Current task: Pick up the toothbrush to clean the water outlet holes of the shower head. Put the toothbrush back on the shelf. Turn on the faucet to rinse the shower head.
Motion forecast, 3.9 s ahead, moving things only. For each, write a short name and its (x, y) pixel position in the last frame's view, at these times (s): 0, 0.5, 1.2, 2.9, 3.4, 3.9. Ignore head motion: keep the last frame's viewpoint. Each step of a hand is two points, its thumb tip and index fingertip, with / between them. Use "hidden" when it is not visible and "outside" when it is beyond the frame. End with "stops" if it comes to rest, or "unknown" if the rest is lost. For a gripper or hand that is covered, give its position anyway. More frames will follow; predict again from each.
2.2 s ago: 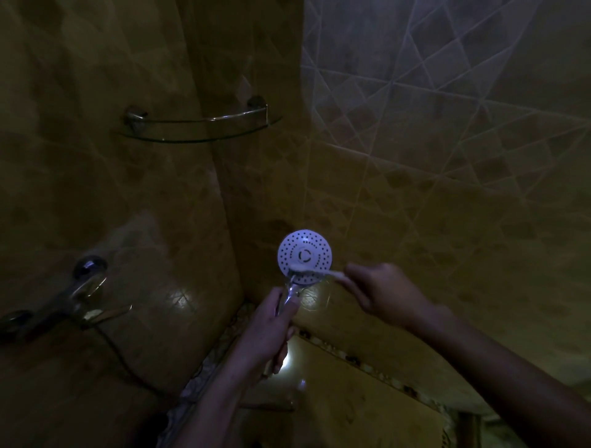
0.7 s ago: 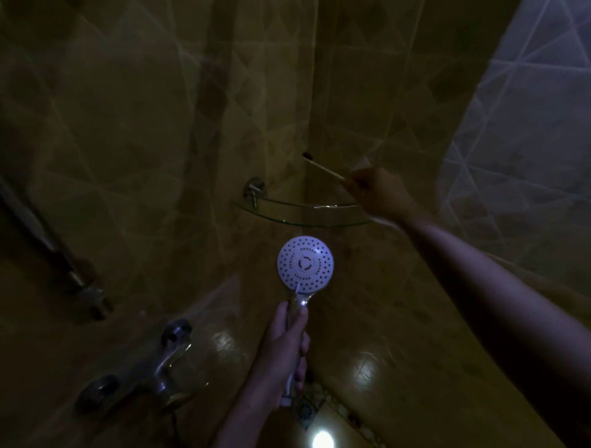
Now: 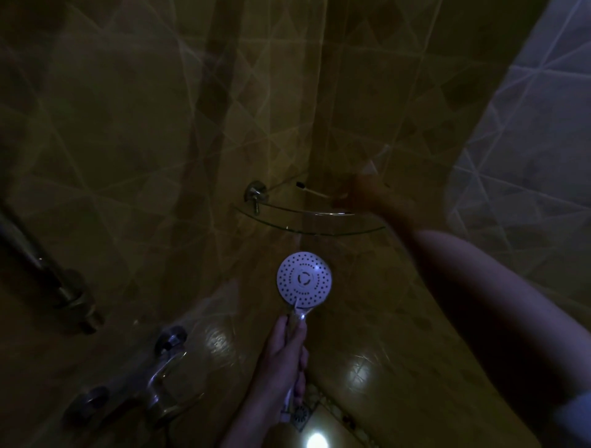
chrome handheld shower head: (302, 296) (321, 310) (384, 398) (338, 444) (335, 386) (338, 379)
left hand: (304, 322)/(307, 334) (324, 335)/(327, 342) (360, 417)/(362, 434) unknown
right hand: (334, 200)/(339, 191) (358, 292)/(356, 302) (376, 432)/(383, 437) outside (334, 420)/(332, 418) (334, 415)/(330, 415)

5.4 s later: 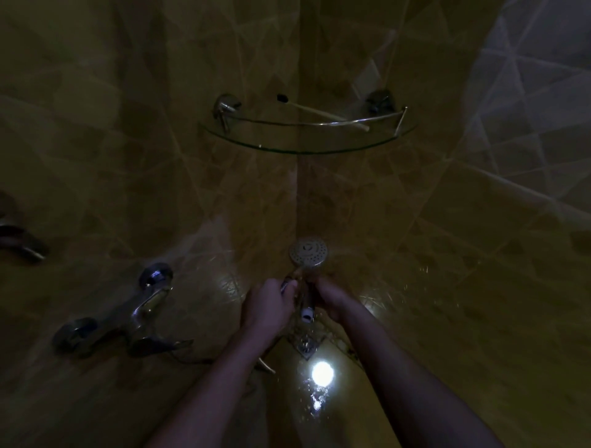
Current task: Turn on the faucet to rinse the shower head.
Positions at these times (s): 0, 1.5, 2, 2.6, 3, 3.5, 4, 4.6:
chrome handheld shower head: (308, 261) (309, 254) (305, 263) (288, 269) (316, 246) (398, 193) (517, 141) outside
flexible metal shower hose: (265, 367) (269, 361) (252, 382) (196, 430) (203, 409) (270, 392) outside outside
left hand: (292, 279)/(281, 298) (292, 271)/(284, 289) (265, 291)/(258, 306) (216, 326)/(210, 336) (227, 323)/(221, 334) (304, 315)/(296, 327) (434, 311)/(424, 307) (526, 309)/(523, 295)
right hand: (305, 273)/(296, 281) (310, 266)/(309, 276) (304, 280)/(301, 285) (286, 289)/(284, 296) (309, 272)/(311, 266) (385, 229)/(382, 218) (484, 201)/(466, 193) outside

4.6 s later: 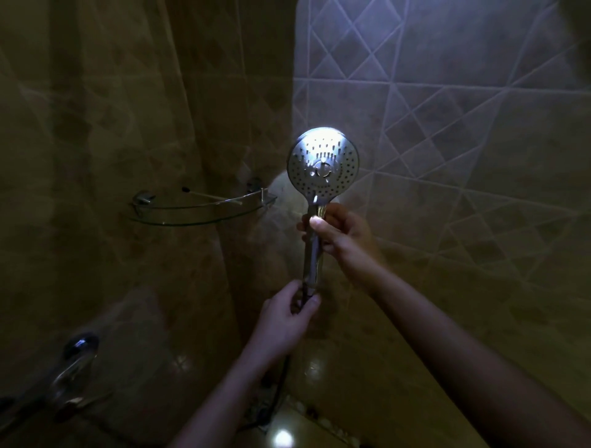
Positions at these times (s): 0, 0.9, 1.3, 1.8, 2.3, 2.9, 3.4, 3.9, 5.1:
chrome handheld shower head: (320, 188) (329, 195) (321, 200) (338, 215) (343, 228) (351, 243) (351, 246) (342, 252) (359, 274)
flexible metal shower hose: (272, 406) (285, 429) (283, 432) (291, 428) (286, 445) outside outside outside outside
left hand: (318, 296)/(318, 288) (325, 312)/(330, 311) (324, 320)/(327, 318) (323, 331)/(328, 327) (326, 341)/(329, 340) (344, 354)/(342, 357) (354, 359)/(353, 364) (349, 365)/(351, 369) (349, 384)/(353, 386)
right hand: (312, 221)/(310, 213) (319, 245)/(316, 226) (313, 253)/(320, 244) (315, 266)/(313, 250) (314, 281)/(315, 254) (323, 293)/(327, 281) (338, 295)/(337, 282) (342, 303)/(336, 289) (340, 323)/(350, 299)

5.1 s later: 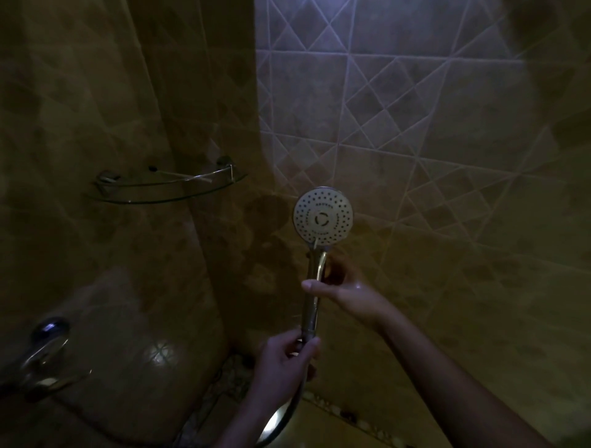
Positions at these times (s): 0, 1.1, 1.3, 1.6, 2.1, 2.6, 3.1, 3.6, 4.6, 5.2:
chrome handheld shower head: (321, 237) (313, 236) (318, 235) (319, 236) (312, 232) (309, 230) (314, 234) (322, 233) (303, 236) (309, 245)
flexible metal shower hose: (281, 425) (270, 442) (269, 443) (264, 439) (263, 437) (270, 436) (274, 433) (275, 429) (271, 435) (270, 441)
left hand: (316, 340)/(320, 342) (314, 336)/(317, 337) (310, 333)/(314, 335) (310, 335)/(310, 339) (307, 331)/(307, 331) (312, 332)/(314, 334) (311, 331)/(314, 334) (315, 331)/(315, 331) (310, 337)/(310, 337) (307, 346)/(309, 345)
right hand: (304, 282)/(314, 262) (303, 282)/(303, 271) (302, 278)/(301, 270) (295, 284)/(302, 262) (295, 286)/(305, 255) (305, 280)/(302, 255) (308, 286)/(302, 267) (308, 287)/(306, 264) (290, 284)/(295, 271) (299, 295)/(295, 279)

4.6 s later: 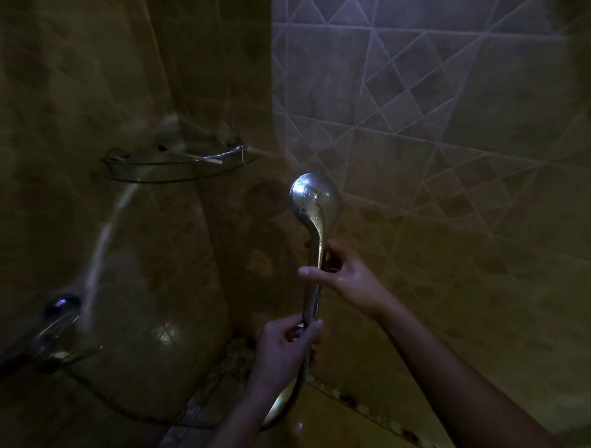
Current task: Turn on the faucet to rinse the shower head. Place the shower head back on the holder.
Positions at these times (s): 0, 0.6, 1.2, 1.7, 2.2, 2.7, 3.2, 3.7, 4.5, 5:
chrome handheld shower head: (317, 221) (322, 230) (323, 232) (313, 230) (325, 224) (317, 226) (277, 242) (227, 280) (228, 283) (235, 282)
flexible metal shower hose: (280, 416) (278, 421) (276, 422) (281, 417) (190, 422) (294, 431) (143, 420) (192, 399) (171, 416) (183, 400)
chrome faucet lever: (78, 356) (78, 356) (78, 356) (78, 356) (78, 356) (78, 356) (78, 356) (78, 356) (68, 363) (70, 362)
left hand: (320, 323)/(320, 323) (316, 331)/(318, 330) (313, 334)/(318, 335) (316, 332)/(321, 335) (325, 332)/(317, 340) (357, 351)/(327, 354) (291, 327)/(289, 330) (102, 355)/(114, 347) (83, 354)/(84, 355) (82, 354)/(88, 355)
right hand: (302, 268)/(307, 257) (311, 280)/(306, 264) (307, 282)/(311, 262) (303, 279)/(310, 263) (307, 263)/(307, 265) (293, 251)/(306, 269) (264, 262)/(265, 276) (216, 280)/(220, 313) (217, 287)/(218, 313) (224, 284)/(228, 308)

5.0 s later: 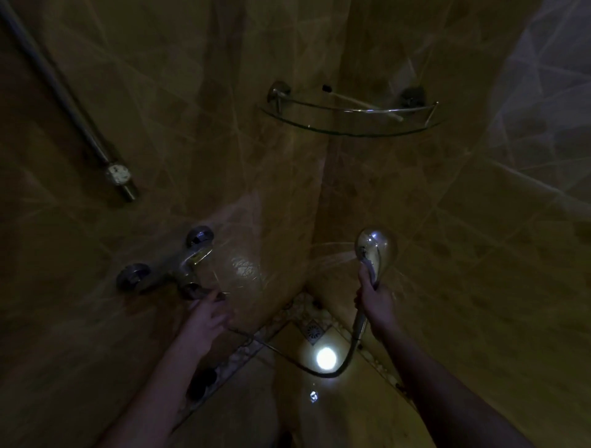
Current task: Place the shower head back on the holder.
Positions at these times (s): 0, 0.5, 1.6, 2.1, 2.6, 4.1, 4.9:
chrome handheld shower head: (372, 264) (370, 262) (343, 183) (350, 68) outside hidden hidden
flexible metal shower hose: (303, 369) (295, 383) hidden hidden (295, 155) outside outside
chrome faucet lever: (207, 294) (206, 293) (184, 280) hidden hidden hidden hidden
right hand: (360, 264)/(356, 289) (359, 267)/(354, 284) (317, 217)/(328, 218) (298, 125)/(301, 108) outside unknown

